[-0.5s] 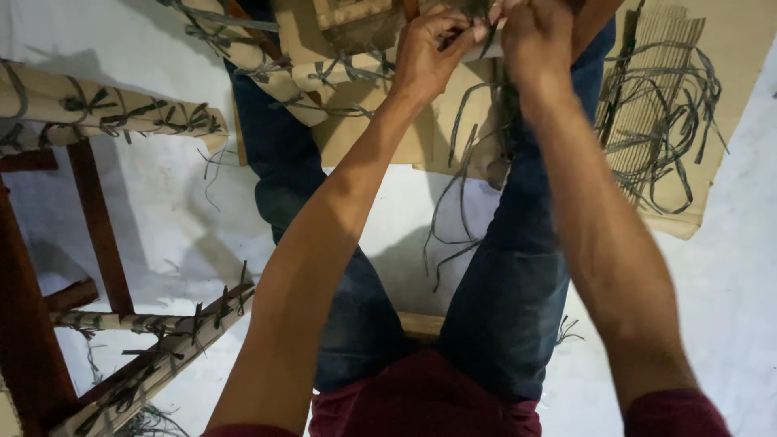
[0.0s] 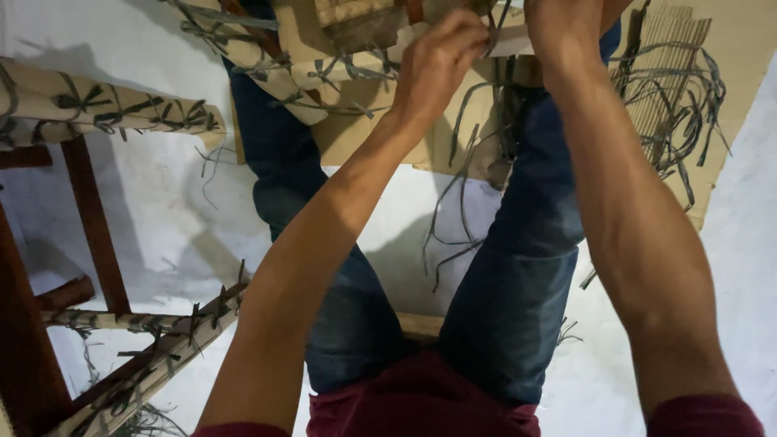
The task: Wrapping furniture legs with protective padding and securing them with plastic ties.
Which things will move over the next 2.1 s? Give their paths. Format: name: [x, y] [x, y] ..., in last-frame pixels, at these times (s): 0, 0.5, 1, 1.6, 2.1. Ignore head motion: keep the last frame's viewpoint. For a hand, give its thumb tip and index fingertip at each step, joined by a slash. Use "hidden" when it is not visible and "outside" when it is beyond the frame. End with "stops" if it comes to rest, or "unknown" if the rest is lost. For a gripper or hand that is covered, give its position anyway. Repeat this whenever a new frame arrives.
dark plastic tie strip: [494, 34] [482, 44] [478, 60] [476, 52] [479, 51]
left hand: [479, 43]/[484, 29] [462, 34]/outside [479, 17]/[474, 21] [479, 10]/[480, 15] [466, 6]/[469, 10]
right hand: outside [547, 24]/[532, 37] [473, 68]/[468, 62] [484, 73]/[472, 77] [470, 72]/[458, 80]

